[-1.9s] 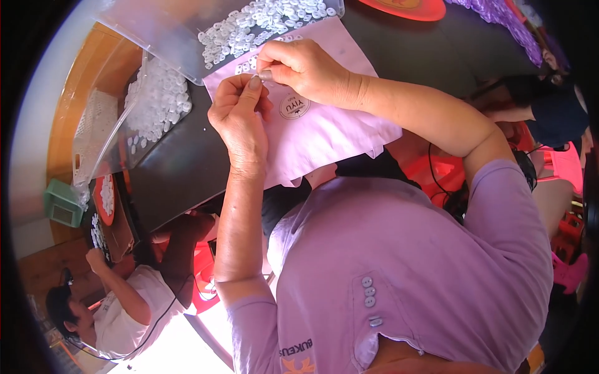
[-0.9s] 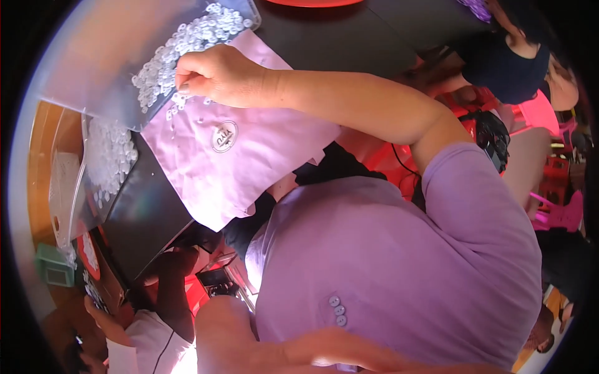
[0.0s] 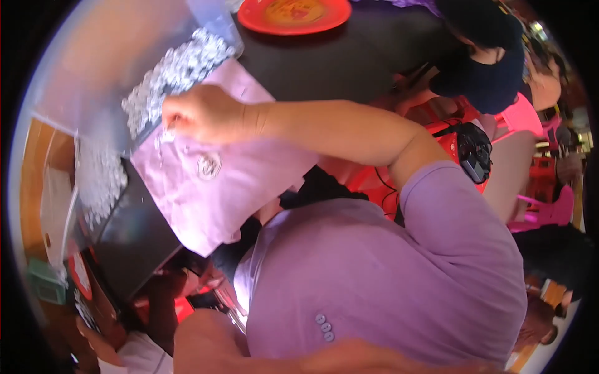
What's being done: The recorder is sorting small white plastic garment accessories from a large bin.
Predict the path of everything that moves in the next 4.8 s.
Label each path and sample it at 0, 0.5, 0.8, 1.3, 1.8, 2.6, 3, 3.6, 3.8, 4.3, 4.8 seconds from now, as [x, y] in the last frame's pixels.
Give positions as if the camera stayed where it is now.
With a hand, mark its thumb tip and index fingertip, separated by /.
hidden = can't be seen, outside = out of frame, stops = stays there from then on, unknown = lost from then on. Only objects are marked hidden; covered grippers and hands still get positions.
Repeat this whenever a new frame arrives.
small white plastic insert with metal pin: [166, 136] [161, 144] [159, 150] [167, 153] [162, 156] [162, 144] [169, 127] [168, 135] [162, 141] stops
left hand: outside outside [517, 363]/outside unknown
right hand: [169, 134]/[170, 129] [171, 136]/[166, 135] [170, 142]/[167, 142] [172, 150]/[170, 146] [171, 151]/[167, 148] [175, 130]/[173, 128] [172, 120]/[174, 119] [180, 126]/[175, 125] [165, 106]/[163, 105] [159, 101]/[159, 98] [165, 98]/[160, 98]

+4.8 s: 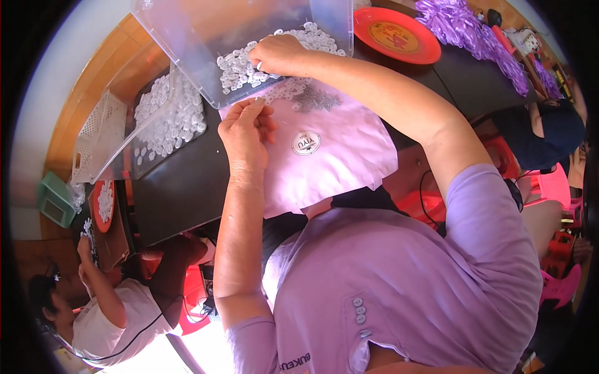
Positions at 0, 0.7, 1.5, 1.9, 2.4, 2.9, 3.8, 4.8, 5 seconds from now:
white oval plastic shell: [259, 65] [272, 78] [268, 85] [265, 91] [265, 91] [265, 91] [366, 73] [334, 79] [301, 101]
right hand: [266, 66]/[261, 65] [274, 78]/[273, 79] [273, 85]/[270, 85] [271, 88]/[267, 89] [269, 90]/[270, 96] [268, 92]/[273, 100] [369, 74]/[378, 74] [337, 81]/[349, 83] [305, 100]/[316, 104]

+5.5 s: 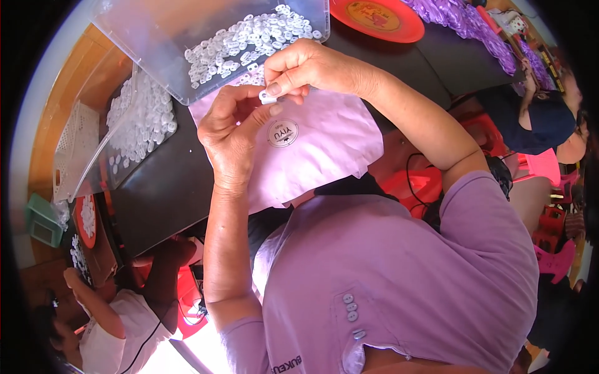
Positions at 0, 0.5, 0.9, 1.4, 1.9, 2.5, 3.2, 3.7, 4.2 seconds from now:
white oval plastic shell: [267, 96] [264, 98] [190, 104] hidden hidden hidden hidden hidden hidden
small white plastic insert with holes: hidden hidden hidden hidden hidden hidden [259, 89] [263, 86] [241, 102]
left hand: [275, 106]/[261, 93] [275, 105]/[259, 96] [199, 108]/[174, 100] [97, 110]/[84, 112] [264, 103]/[256, 97] [265, 97]/[259, 95] [251, 93]/[247, 90] [253, 89]/[256, 90] [233, 101]/[235, 101]
right hand: [269, 94]/[281, 97] [264, 91]/[275, 98] [270, 70]/[278, 73] [274, 79]/[278, 75] [277, 81]/[275, 76] [277, 81]/[277, 76] [268, 90]/[267, 78] [265, 95]/[263, 81] [281, 95]/[281, 92]

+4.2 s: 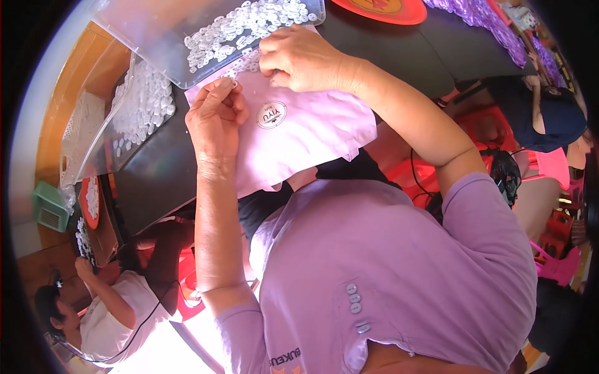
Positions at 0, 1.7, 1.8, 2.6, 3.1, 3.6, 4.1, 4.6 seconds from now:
left hand: [226, 82]/[228, 82] [233, 84]/[233, 82] [233, 85]/[233, 81] [233, 85]/[234, 82] [236, 87]/[235, 85] [236, 86]/[235, 85] [242, 87]/[244, 86] [237, 84]/[241, 87]
right hand: [275, 77]/[275, 73] [247, 72]/[248, 68] [247, 72]/[249, 69] [246, 75]/[250, 68] [246, 80]/[248, 73] [248, 78]/[251, 75] [257, 75]/[256, 72] [251, 75]/[251, 72]

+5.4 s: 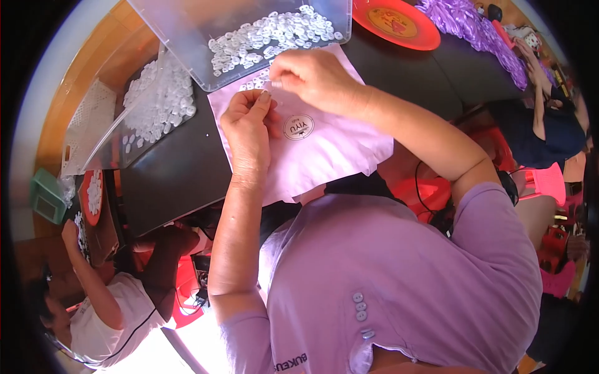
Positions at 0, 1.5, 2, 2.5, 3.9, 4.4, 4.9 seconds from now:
white oval plastic shell: hidden [264, 52] [269, 80] [265, 87] [271, 95] [273, 96] [276, 101]
left hand: [266, 93]/[269, 96] [252, 93]/[257, 93] [256, 91]/[258, 92] [258, 92]/[259, 93] [280, 103]/[268, 86] [286, 100]/[271, 88] [293, 107]/[272, 92]
right hand: [283, 76]/[279, 75] [270, 54]/[274, 49] [273, 82]/[276, 86] [271, 86]/[274, 89] [275, 93]/[282, 101] [277, 89]/[283, 103] [281, 94]/[286, 105]

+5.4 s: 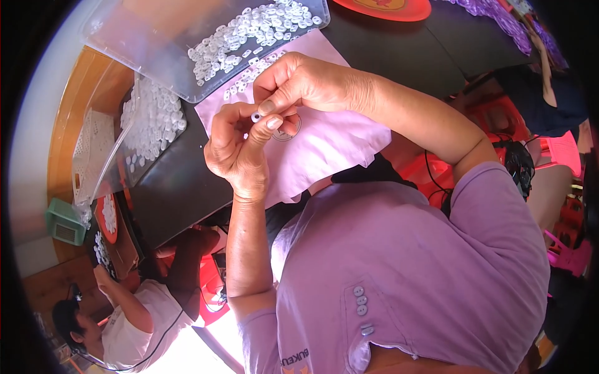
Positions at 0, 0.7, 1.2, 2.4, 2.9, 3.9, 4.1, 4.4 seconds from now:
left hand: [273, 112]/[251, 104] [153, 105]/[146, 105] [273, 94]/[271, 93] [274, 89]/[269, 87] [247, 86]/[252, 89] [229, 96]/[223, 93] stops
right hand: [260, 110]/[270, 119] [265, 44]/[269, 54] [261, 44]/[265, 55] [261, 47]/[268, 55] [260, 80]/[253, 74] [289, 60]/[292, 60] stops

